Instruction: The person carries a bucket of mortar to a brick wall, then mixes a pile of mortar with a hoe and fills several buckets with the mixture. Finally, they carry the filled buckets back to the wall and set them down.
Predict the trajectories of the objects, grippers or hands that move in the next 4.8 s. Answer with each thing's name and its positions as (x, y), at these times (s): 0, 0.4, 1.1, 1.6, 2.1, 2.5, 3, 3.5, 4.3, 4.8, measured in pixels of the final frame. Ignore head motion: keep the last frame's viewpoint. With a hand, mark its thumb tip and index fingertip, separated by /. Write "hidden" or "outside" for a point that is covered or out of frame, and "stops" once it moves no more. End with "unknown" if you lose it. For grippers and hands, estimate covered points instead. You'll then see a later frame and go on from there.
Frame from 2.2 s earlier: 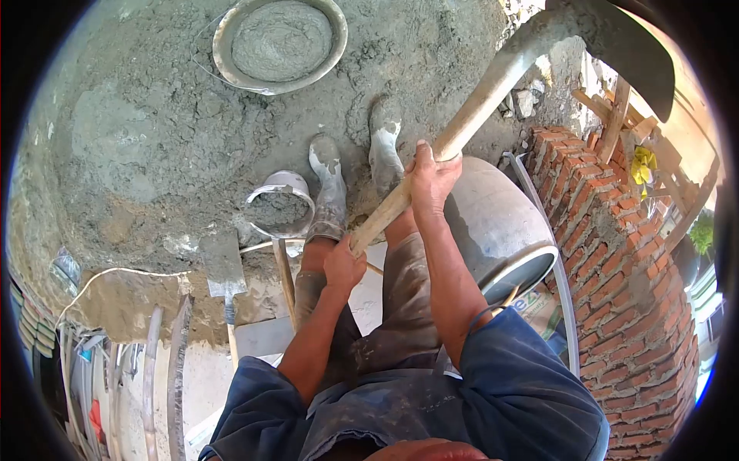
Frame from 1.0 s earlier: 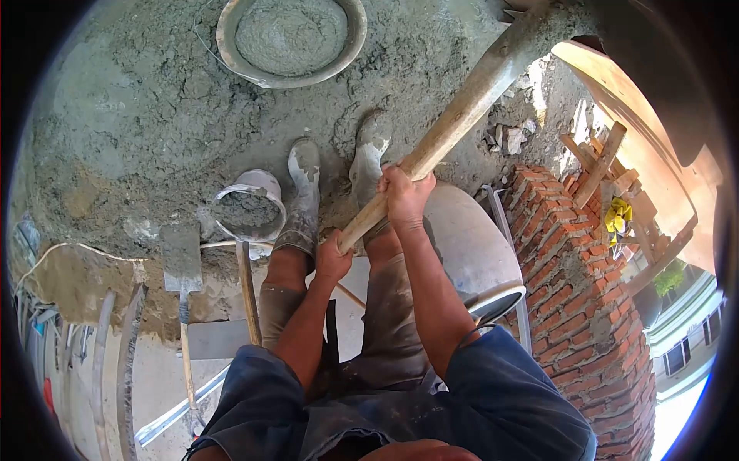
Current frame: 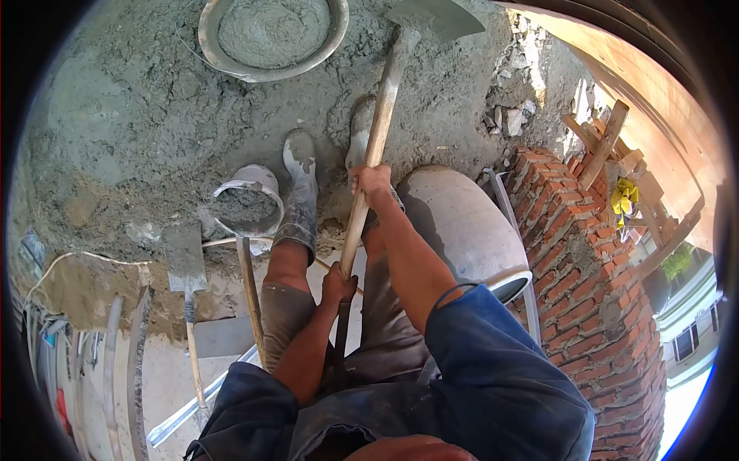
wooden-handled hoe: (380, 129) (401, 127) (442, 79) (379, 186) (378, 256) (323, 334) (236, 321) (52, 264) (57, 211) (93, 178)
left hand: (355, 278)/(343, 271) (364, 280)/(354, 269) (425, 248)/(409, 212) (371, 361)/(358, 338) (368, 395)/(352, 365) outside/(258, 438) (213, 412)/(211, 405) (207, 353)/(196, 330) (142, 264)/(136, 263) (206, 304)/(202, 291)
right hand: (353, 168)/(359, 171) (380, 169)/(377, 162) (424, 23)/(430, 28) (356, 178)/(360, 179) (365, 170)/(369, 172) (381, 166)/(377, 178) (217, 312)/(219, 310) unknown

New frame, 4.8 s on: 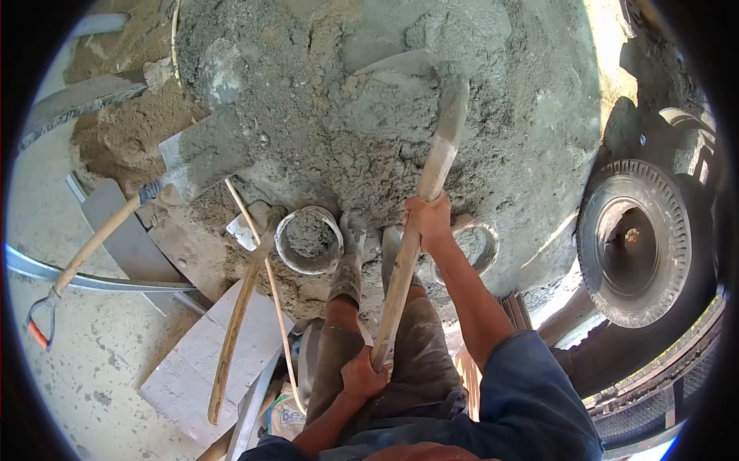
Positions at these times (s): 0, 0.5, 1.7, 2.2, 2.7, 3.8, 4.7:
wooden-handled hoe: (432, 184) (422, 166) (431, 232) (505, 258) (446, 352) (313, 365) (398, 240)
left hand: (382, 359)/(373, 344) (373, 302)/(365, 281) (413, 396)/(401, 368) outside outside outside (348, 368)/(341, 357)
right hand: (410, 190)/(416, 187) (422, 131)/(424, 134) (421, 174)/(424, 177) (458, 160)/(463, 160) (389, 265)/(395, 266) (282, 302)/(285, 302) (375, 223)/(380, 217)

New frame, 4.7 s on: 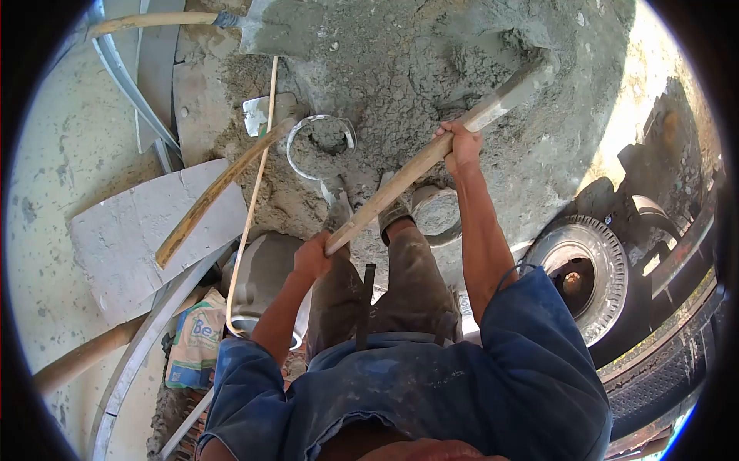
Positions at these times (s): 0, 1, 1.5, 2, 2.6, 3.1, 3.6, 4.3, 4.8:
wooden-handled hoe: (439, 150) (522, 84) stops
white mortar bucket: (320, 146) (320, 146) (320, 146) (323, 146) (323, 147) (326, 150) (327, 186) (288, 188) (374, 187)
grey mortar bucket: (435, 214) (435, 214) (435, 214) (435, 214) (438, 214) (439, 214) (437, 224) (414, 318) (432, 307)
left hand: (332, 255)/(330, 241) (372, 154)/(367, 145) (325, 147)/(326, 155) (310, 161)/(315, 173) (335, 142)/(345, 149) (324, 147)/(325, 163) (303, 189)/(301, 206) (275, 203)/(269, 224) (404, 200)/(394, 223)
right hand: (448, 119)/(452, 118) (493, 164)/(493, 159) (411, 252)/(416, 247) (421, 245)/(424, 240) (462, 210)/(470, 218) (427, 253)/(431, 264) (424, 266)/(434, 271) (419, 334)/(417, 333) (434, 334)/(434, 336)

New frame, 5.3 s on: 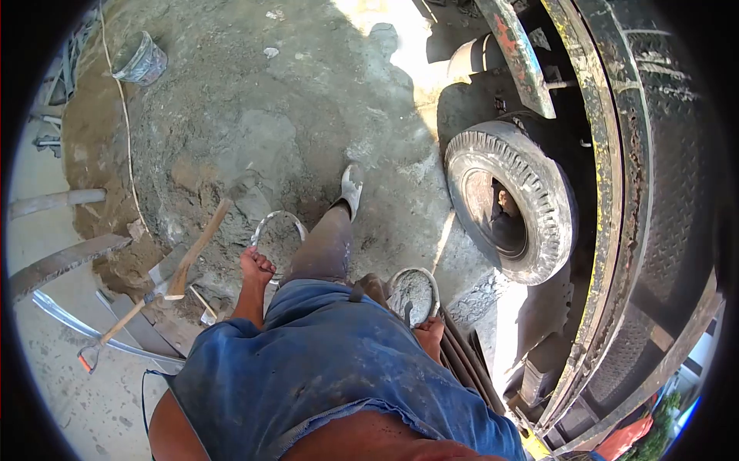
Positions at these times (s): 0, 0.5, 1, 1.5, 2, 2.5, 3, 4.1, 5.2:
white mortar bucket: (278, 244) (276, 130) (264, 43) (239, 7) outside outside outside outside hidden
grey mortar bucket: (411, 296) (444, 162) (412, 38) outside outside outside outside outside outside
left hand: (251, 242)/(252, 255) (255, 131)/(253, 143) (239, 49)/(242, 52) (221, 15)/(224, 13) outside outside unknown
right hand: (431, 314)/(432, 318) (457, 182)/(460, 184) (433, 44)/(439, 43) outside outside outside outside outside outside

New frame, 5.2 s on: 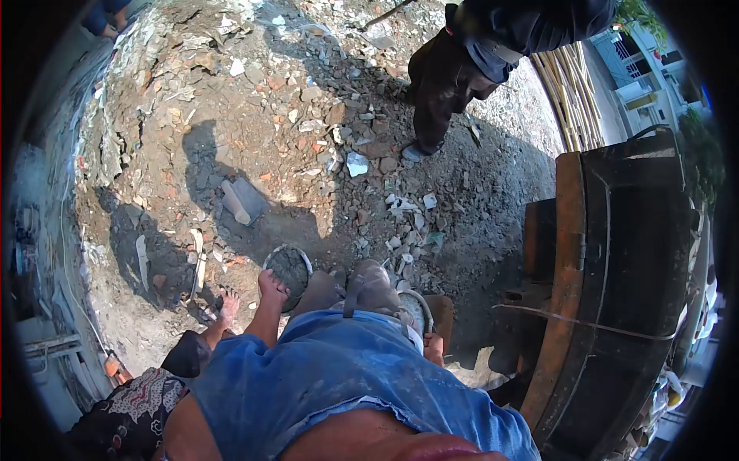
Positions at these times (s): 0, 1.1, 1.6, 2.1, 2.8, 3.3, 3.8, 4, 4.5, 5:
white mortar bucket: (286, 277) (289, 160) (293, 134) (302, 89) (370, 46) (429, 23) (449, 11) (457, 11) (486, 15) (507, 20)
grey mortar bucket: (413, 313) (420, 223) (415, 198) (440, 156) (466, 113) (495, 81) (500, 72) (502, 73) (523, 66) (537, 67)
left hand: (270, 266)/(269, 277) (267, 151)/(266, 159) (271, 131)/(270, 135) (282, 85)/(282, 88) (349, 32)/(353, 32) (415, 13)/(416, 13) (440, 3)/(441, 2) (448, 2)/(449, 2) (479, 6)/(481, 6) (501, 14)/(501, 14)
right hand: (426, 330)/(429, 333) (432, 242)/(434, 244) (436, 213)/(436, 215) (439, 190)/(435, 187) (476, 124)/(478, 123) (507, 90)/(507, 90) (508, 78)/(510, 79) (507, 77)/(506, 78) (529, 70)/(530, 71) (543, 71)/(544, 72)

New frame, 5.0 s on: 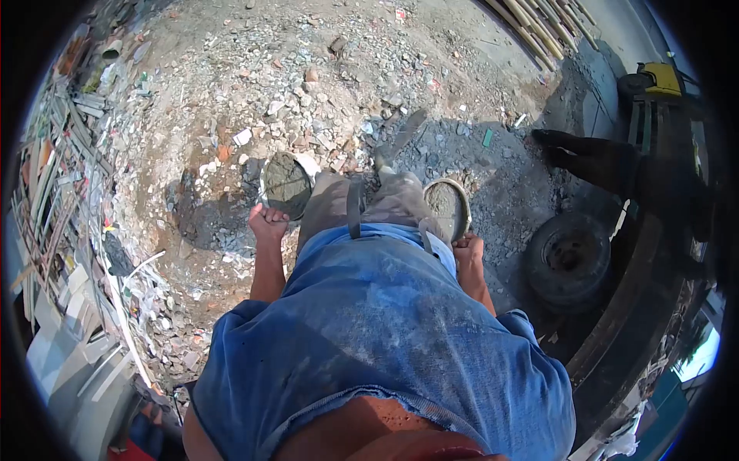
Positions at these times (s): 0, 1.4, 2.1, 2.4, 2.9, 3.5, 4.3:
white mortar bucket: (285, 186) (221, 21) (175, 9) (154, 4) (123, 3) hidden hidden
grey mortar bucket: (446, 209) outside outside outside outside hidden hidden
left hand: (259, 202)/(262, 213) (203, 38)/(206, 38) (165, 22)/(166, 20) (145, 15)/(147, 11) (115, 12)/(116, 10) unknown
right hand: (465, 233)/(467, 233) outside outside outside unknown

